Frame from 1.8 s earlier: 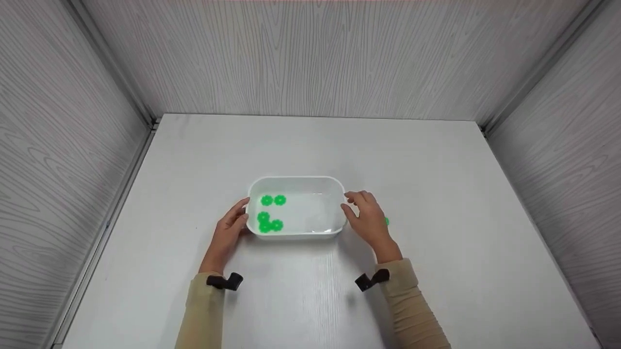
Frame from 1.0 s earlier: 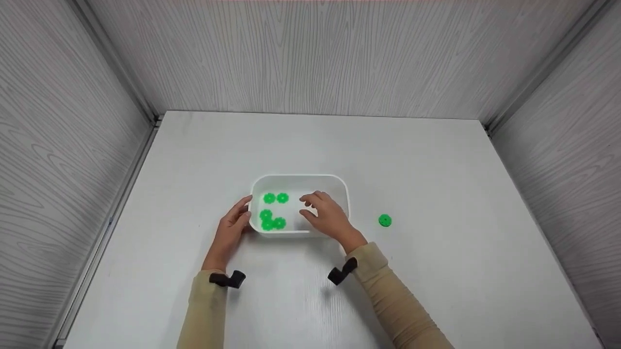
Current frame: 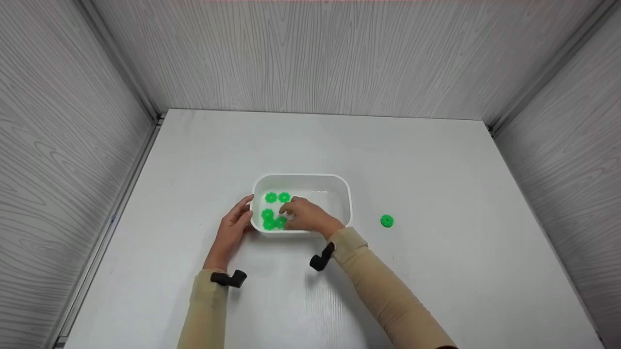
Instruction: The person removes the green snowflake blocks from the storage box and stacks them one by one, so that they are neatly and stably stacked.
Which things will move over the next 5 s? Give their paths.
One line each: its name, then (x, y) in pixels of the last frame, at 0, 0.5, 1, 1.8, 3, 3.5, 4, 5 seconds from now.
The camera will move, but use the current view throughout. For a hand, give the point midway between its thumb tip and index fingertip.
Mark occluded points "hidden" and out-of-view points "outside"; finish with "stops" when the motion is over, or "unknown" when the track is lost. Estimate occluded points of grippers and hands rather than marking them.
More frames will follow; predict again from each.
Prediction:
green snowflake block: (280, 222) (280, 224) (280, 225) (286, 215) (307, 203) (324, 201) (344, 201) (385, 210)
right hand: (278, 217) (277, 220) (277, 220) (283, 211) (302, 200) (319, 197) (339, 197) (379, 205)

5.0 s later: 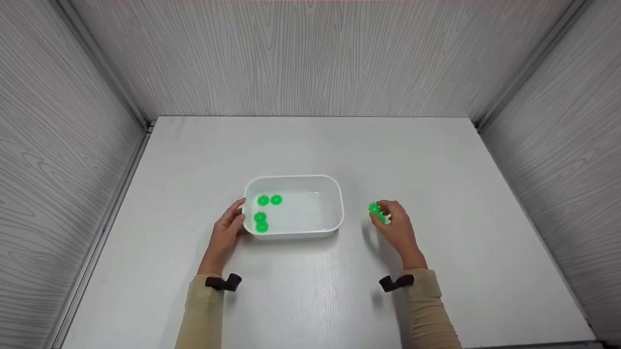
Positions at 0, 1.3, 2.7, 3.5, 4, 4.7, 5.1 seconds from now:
right hand: (369, 204) (374, 213) (378, 207) (355, 199) (339, 196) (307, 197) (294, 197)

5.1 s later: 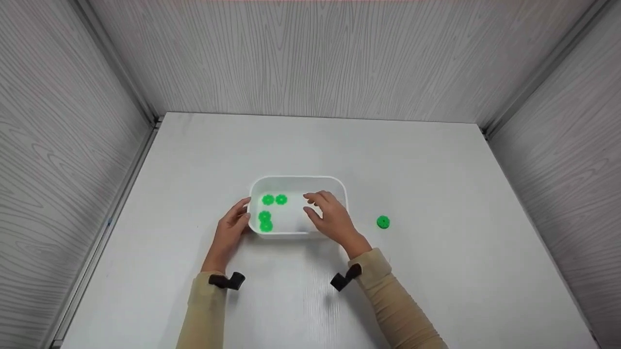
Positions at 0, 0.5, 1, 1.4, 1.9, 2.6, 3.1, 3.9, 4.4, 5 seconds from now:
green snowflake block: (266, 226) (266, 226) (266, 226) (266, 226) (266, 226) (267, 226) (269, 225) (276, 213) (283, 211) (296, 210)
right hand: (301, 197) (288, 198) (276, 200) (267, 206) (264, 219) (262, 223) (264, 221) (272, 210) (279, 208) (291, 206)

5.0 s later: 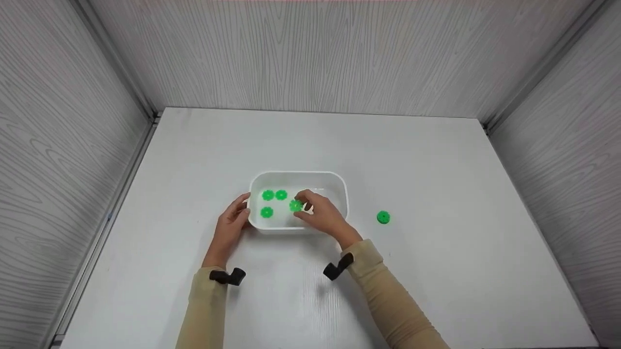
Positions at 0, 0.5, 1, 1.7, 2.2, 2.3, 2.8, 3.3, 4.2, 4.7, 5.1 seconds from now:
green snowflake block: (296, 206) (311, 204) (322, 206) (347, 205) (370, 208) (374, 210) (385, 213) stops
right hand: (291, 202) (305, 200) (315, 202) (341, 200) (364, 204) (368, 206) (379, 209) (380, 211) (381, 211) (380, 211) (373, 207)

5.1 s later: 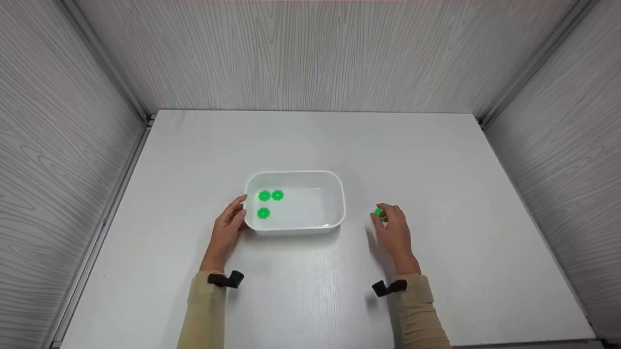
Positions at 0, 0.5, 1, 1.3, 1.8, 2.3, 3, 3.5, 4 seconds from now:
right hand: (370, 205) (356, 198) (335, 195) (316, 198) (293, 199) (277, 197) (259, 197) (258, 205) (259, 210)

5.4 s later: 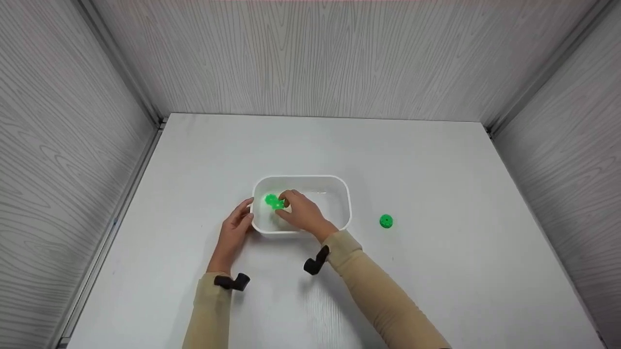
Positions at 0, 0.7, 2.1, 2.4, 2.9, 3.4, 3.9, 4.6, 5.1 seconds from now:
green snowflake block: (278, 205) (292, 201) (328, 206) (337, 208) (350, 210) (366, 212) (379, 215) (387, 219) (387, 219)
right hand: (274, 202) (288, 198) (324, 203) (334, 204) (346, 206) (361, 209) (375, 213) (382, 216) (384, 215)

